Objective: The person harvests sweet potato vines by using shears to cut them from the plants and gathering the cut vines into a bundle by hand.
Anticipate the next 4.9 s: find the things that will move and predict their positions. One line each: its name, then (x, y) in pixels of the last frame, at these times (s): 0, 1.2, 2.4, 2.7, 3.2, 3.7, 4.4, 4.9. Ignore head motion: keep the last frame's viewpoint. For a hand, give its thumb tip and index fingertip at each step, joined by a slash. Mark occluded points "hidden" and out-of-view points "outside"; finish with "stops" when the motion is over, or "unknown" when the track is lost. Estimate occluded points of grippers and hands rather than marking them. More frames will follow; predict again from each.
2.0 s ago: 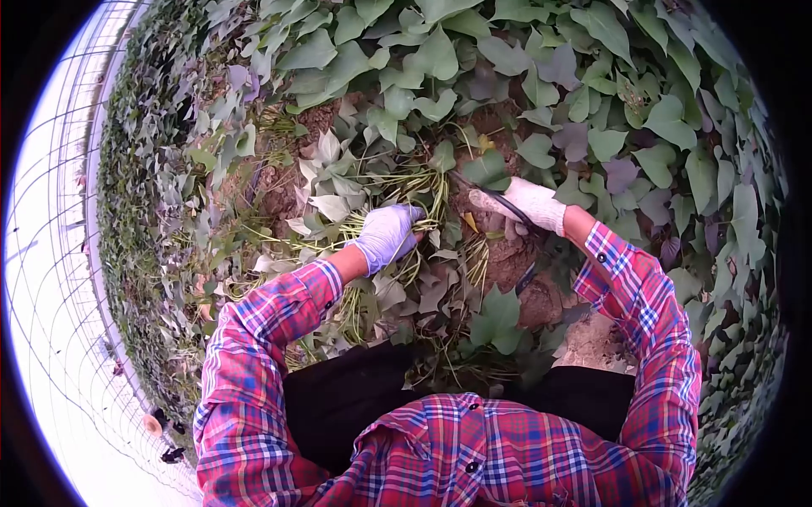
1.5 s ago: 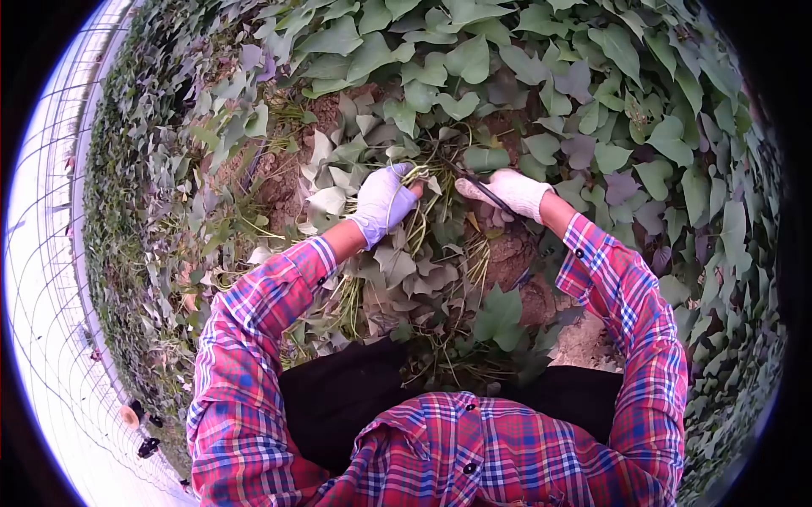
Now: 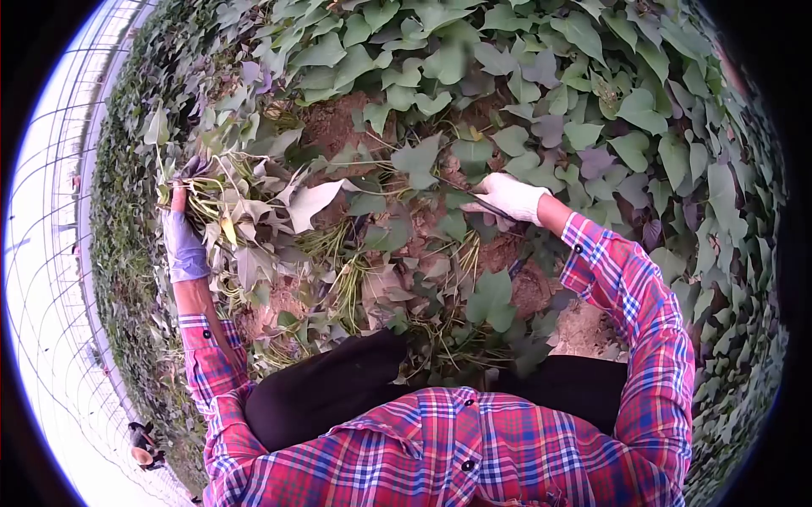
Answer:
black metal shears: (482, 203) (472, 149) (422, 160) (417, 163) (416, 158) (418, 168) (418, 163) (435, 176)
bundle of sweet potato vines: (235, 203) (345, 151) (338, 155) (335, 155) (338, 155) (337, 154) (338, 155) (309, 162)
left hand: (178, 178)/(196, 164) (385, 125)/(384, 112) (380, 132)/(375, 122) (377, 136)/(372, 128) (381, 138)/(376, 129) (382, 134)/(377, 124) (383, 136)/(380, 127) (327, 136)/(315, 120)
right hand: (462, 204)/(483, 216) (469, 126)/(460, 162) (424, 134)/(410, 181) (414, 133)/(403, 179) (413, 133)/(406, 155) (420, 141)/(406, 184) (418, 131)/(403, 172) (421, 154)/(420, 186)

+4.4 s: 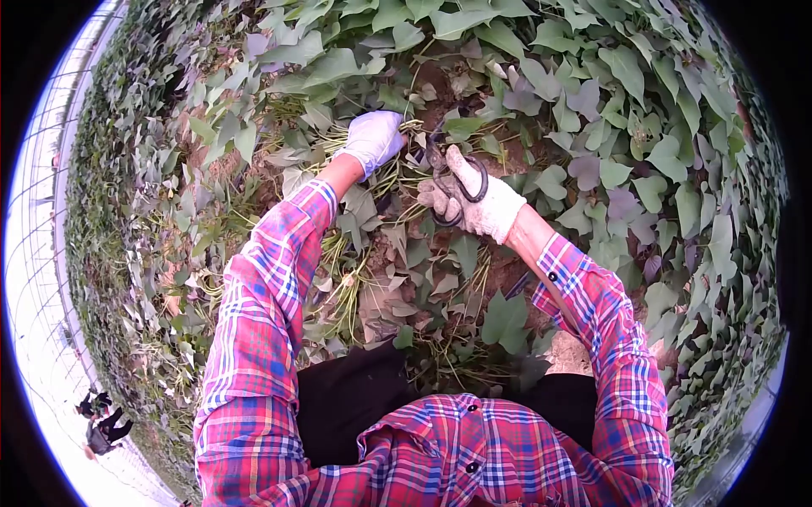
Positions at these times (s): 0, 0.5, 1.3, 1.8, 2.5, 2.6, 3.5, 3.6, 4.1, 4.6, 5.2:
black metal shears: (448, 177) (464, 194) (580, 306) (545, 278) (587, 270) (590, 240) (570, 268) (566, 263) hidden hidden (554, 269)
bundle of sweet potato vines: (349, 152) (319, 159) (240, 289) (437, 257) (481, 206) (481, 202) (462, 223) (469, 227) (467, 229) (464, 226) (461, 221)
left hand: (403, 137)/(399, 126) (343, 131)/(330, 111) (145, 289)/(156, 272) (457, 228)/(457, 186) (512, 174)/(521, 162) (498, 175)/(512, 158) (519, 254)/(520, 251) (522, 250)/(530, 246) (517, 248)/(520, 248) (506, 249)/(515, 244) (508, 241)/(509, 236)
right hand: (455, 143)/(427, 183) (455, 169)/(444, 201) (587, 299)/(563, 317) (539, 277)/(549, 272) (581, 280)/(588, 274) (586, 243)/(593, 245) (575, 260)/(562, 253) (573, 260)/(562, 253) (573, 256)/(563, 253) (568, 253)/(554, 252) (568, 256)/(554, 249)

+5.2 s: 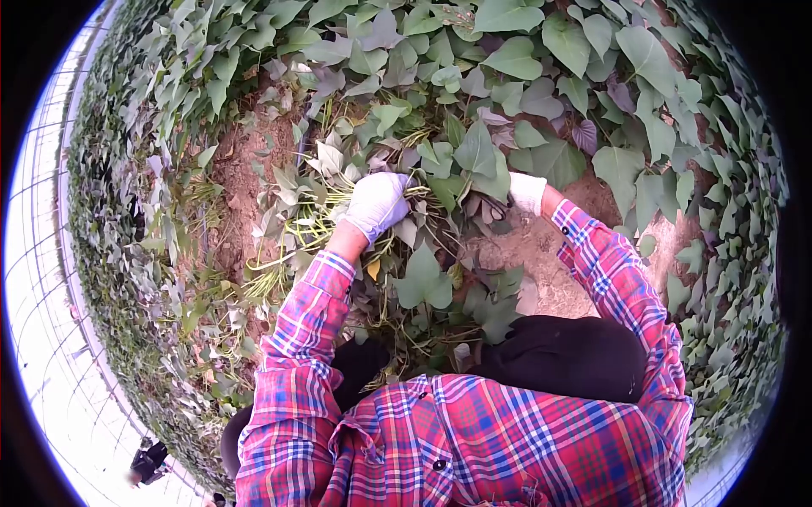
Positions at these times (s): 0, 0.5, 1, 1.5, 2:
black metal shears: (480, 199) (498, 190) (516, 185) (489, 189) (494, 200)
bundle of sweet potato vines: (349, 207) (350, 205) (350, 209) (366, 231) (360, 236)
left hand: (404, 199)/(406, 193) (400, 190)/(402, 173) (396, 193)/(386, 183) (428, 201)/(422, 196) (420, 184)/(413, 184)
right hand: (485, 178)/(471, 179) (484, 169)/(473, 175) (493, 176)/(497, 192) (470, 173)/(469, 183) (492, 183)/(480, 180)

